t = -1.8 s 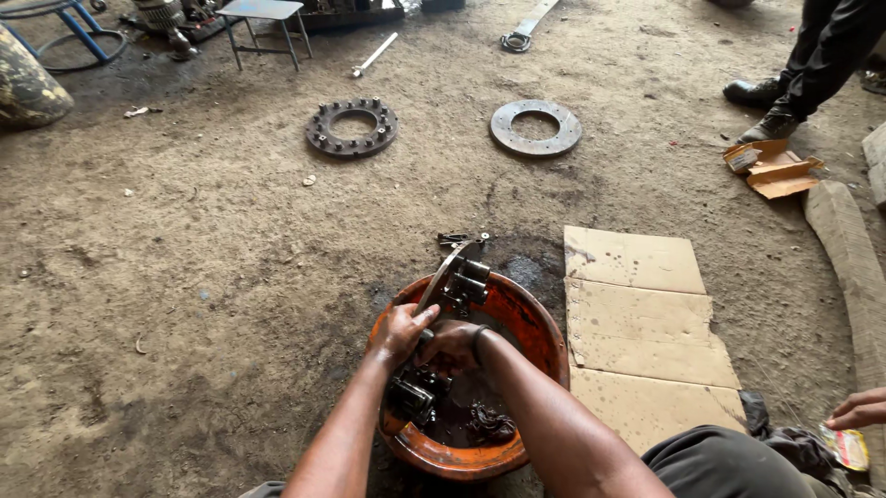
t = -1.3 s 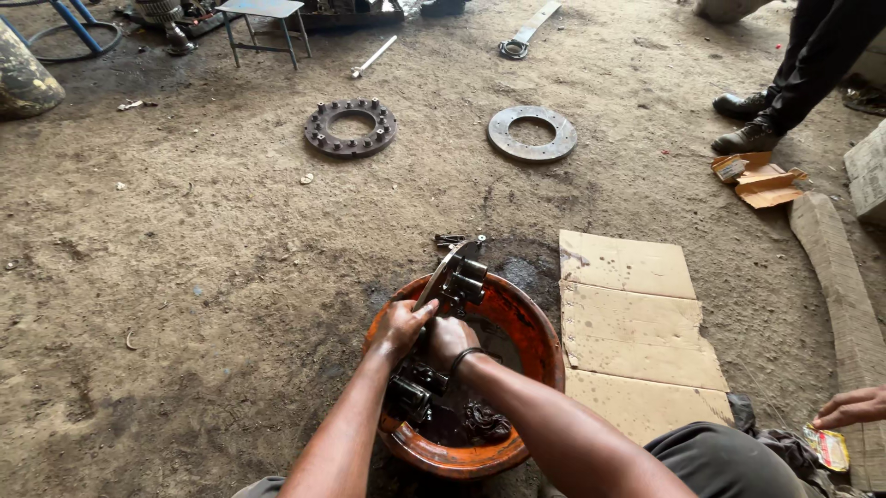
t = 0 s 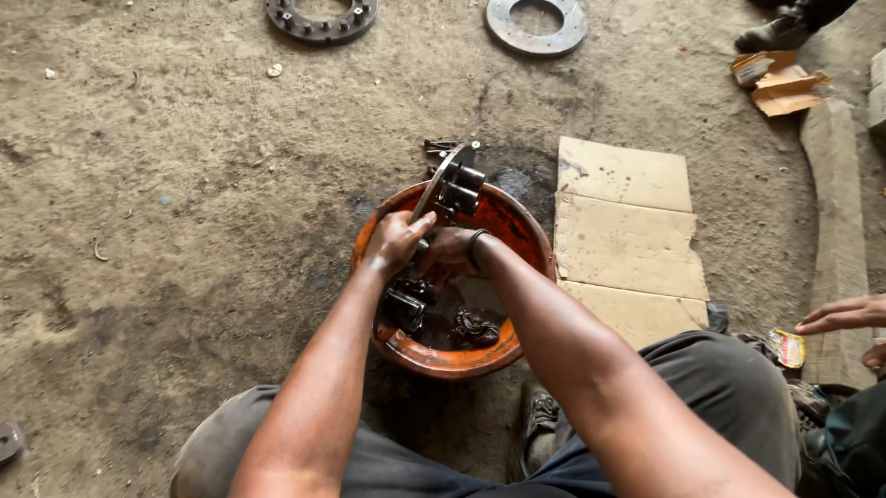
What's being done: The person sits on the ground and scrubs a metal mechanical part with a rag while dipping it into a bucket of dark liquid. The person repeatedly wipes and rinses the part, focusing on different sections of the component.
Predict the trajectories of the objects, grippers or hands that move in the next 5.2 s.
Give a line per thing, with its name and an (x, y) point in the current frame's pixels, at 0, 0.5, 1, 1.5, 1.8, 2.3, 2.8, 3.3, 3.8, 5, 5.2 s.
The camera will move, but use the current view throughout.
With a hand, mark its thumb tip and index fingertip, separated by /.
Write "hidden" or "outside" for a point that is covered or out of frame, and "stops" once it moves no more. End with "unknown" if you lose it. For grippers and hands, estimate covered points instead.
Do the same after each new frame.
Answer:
round metal clutch plate with cylindrical cups: (429, 238) (432, 232) (433, 221) (426, 220) (446, 232) (438, 235) (439, 232) (440, 233) (434, 240) (441, 236) (442, 229)
left hand: (433, 214)/(426, 230) (436, 214)/(424, 224) (427, 212)/(418, 222) (412, 225)/(427, 208) (448, 223)/(436, 237) (446, 221)/(437, 233) (436, 214)/(438, 230) (447, 219)/(440, 231) (439, 215)/(439, 233) (444, 220)/(436, 230) (444, 222)/(439, 236)
right hand: (420, 269)/(420, 262) (412, 251)/(411, 249) (426, 251)/(434, 241) (412, 257)/(424, 247) (432, 262)/(438, 259) (425, 274)/(434, 270) (437, 252)/(434, 234) (431, 274)/(430, 265) (426, 258)/(432, 252) (428, 262)/(431, 252) (436, 252)/(440, 243)

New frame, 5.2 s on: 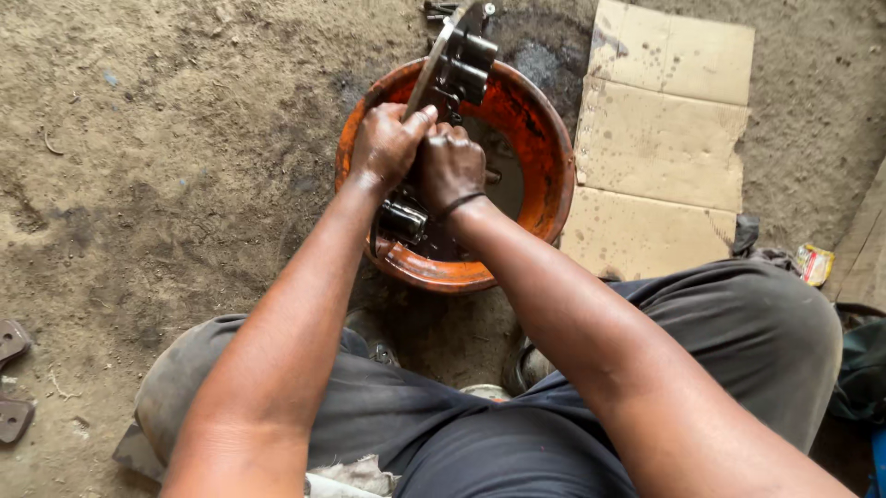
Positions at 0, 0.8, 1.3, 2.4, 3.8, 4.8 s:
round metal clutch plate with cylindrical cups: (428, 122) (434, 117) (436, 117) (433, 120) (454, 157) (427, 143)
dark steel cylindrical cup: hidden hidden hidden (421, 149) (328, 129) hidden
left hand: (429, 113)/(425, 131) (428, 108)/(425, 122) (431, 102)/(427, 127) (414, 88)/(413, 137) (340, 100)/(344, 110) (389, 165)/(370, 174)
right hand: (423, 151)/(429, 139) (411, 156)/(420, 151) (422, 146)/(427, 136) (412, 165)/(435, 150) (420, 105)/(432, 118) (396, 97)/(400, 92)

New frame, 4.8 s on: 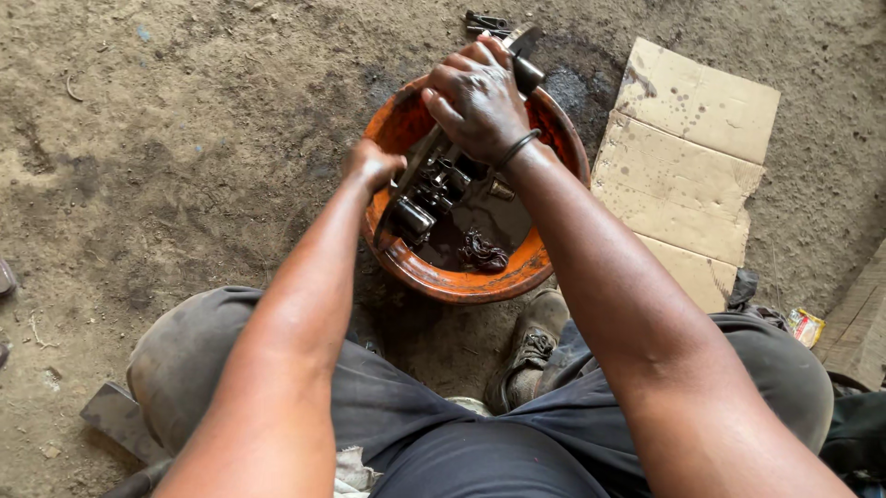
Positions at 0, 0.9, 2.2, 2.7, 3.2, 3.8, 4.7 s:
left hand: (408, 159)/(388, 165) (441, 152)/(441, 152) (447, 151)/(437, 163) stops
right hand: (431, 94)/(435, 90) (398, 233)/(414, 206) (399, 215)/(416, 201) (397, 224)/(412, 209) (402, 215)/(422, 206) (404, 217)/(417, 208) (402, 226)/(410, 208)

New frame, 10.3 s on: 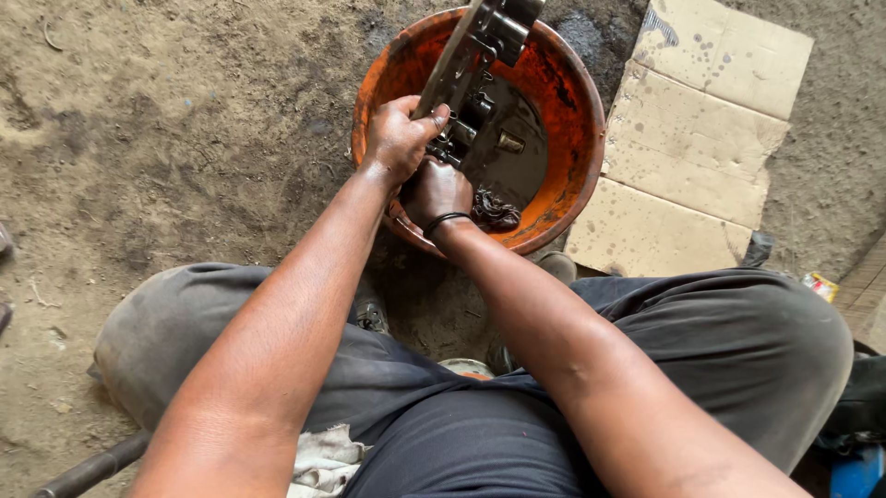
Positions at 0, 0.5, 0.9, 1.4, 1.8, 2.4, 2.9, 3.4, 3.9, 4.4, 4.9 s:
round metal clutch plate with cylindrical cups: (457, 90) (457, 91) (454, 90) (467, 85) (468, 85) (467, 76) (475, 79) (468, 85) (455, 75) (452, 76) (468, 65)
left hand: (447, 110)/(445, 115) (449, 111)/(445, 117) (447, 112)/(446, 121) (451, 120)/(447, 124) (448, 120)/(445, 127) (447, 113)/(443, 124) (457, 122)/(452, 128) (455, 115)/(450, 124) (448, 113)/(440, 102) (445, 115)/(440, 92) (456, 113)/(441, 85)
right hand: (405, 185)/(415, 179) (403, 196)/(419, 182) (397, 186)/(406, 186) (403, 187)/(412, 182) (405, 195)/(420, 185) (406, 197)/(428, 178) (402, 185)/(408, 184) (403, 200)/(417, 191) (417, 198)/(428, 182) (501, 184)/(508, 173) (499, 157)/(496, 155)

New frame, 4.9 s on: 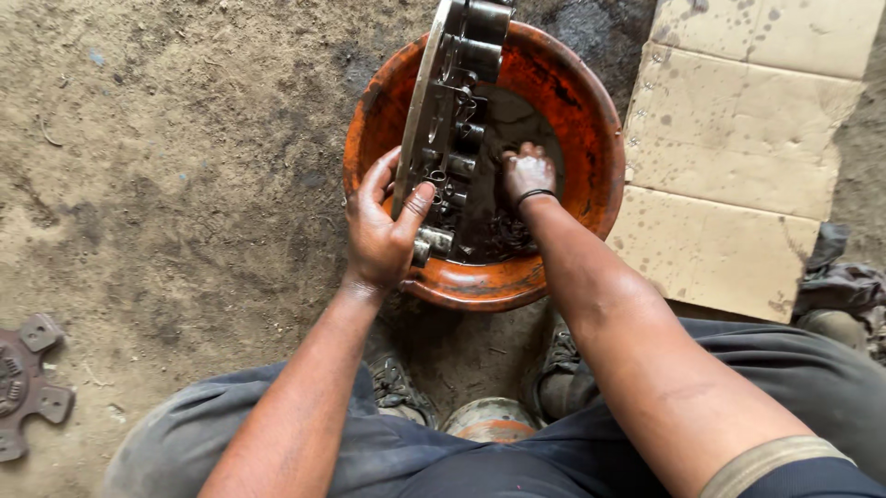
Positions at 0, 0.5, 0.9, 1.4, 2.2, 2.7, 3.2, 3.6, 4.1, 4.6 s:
round metal clutch plate with cylindrical cups: (440, 122) (435, 140) (427, 144) (427, 134) (424, 134) (420, 139) (412, 141) (408, 146) (414, 133) (418, 135)
brassy metal cylindrical cup: (506, 193) (498, 192) (533, 232) (447, 254) (441, 253) (452, 235) (504, 212) (514, 210) (458, 221) (425, 229)
left hand: (432, 184)/(414, 147) (431, 166)/(426, 145) (422, 162)/(431, 169) (415, 151)/(409, 180) (405, 144)/(400, 172) (395, 148)/(400, 149) (392, 147)/(399, 150) (396, 150)/(407, 148) (396, 137)/(404, 155) (403, 136)/(402, 174)
right hand: (512, 167)/(509, 162) (516, 158)/(522, 162) (539, 189)/(529, 195) (502, 191)/(501, 195) (454, 200)/(468, 192) (475, 189)/(488, 190) (451, 197)/(469, 191) (507, 171)/(512, 177) (453, 192)/(470, 184) (472, 170)/(482, 174)

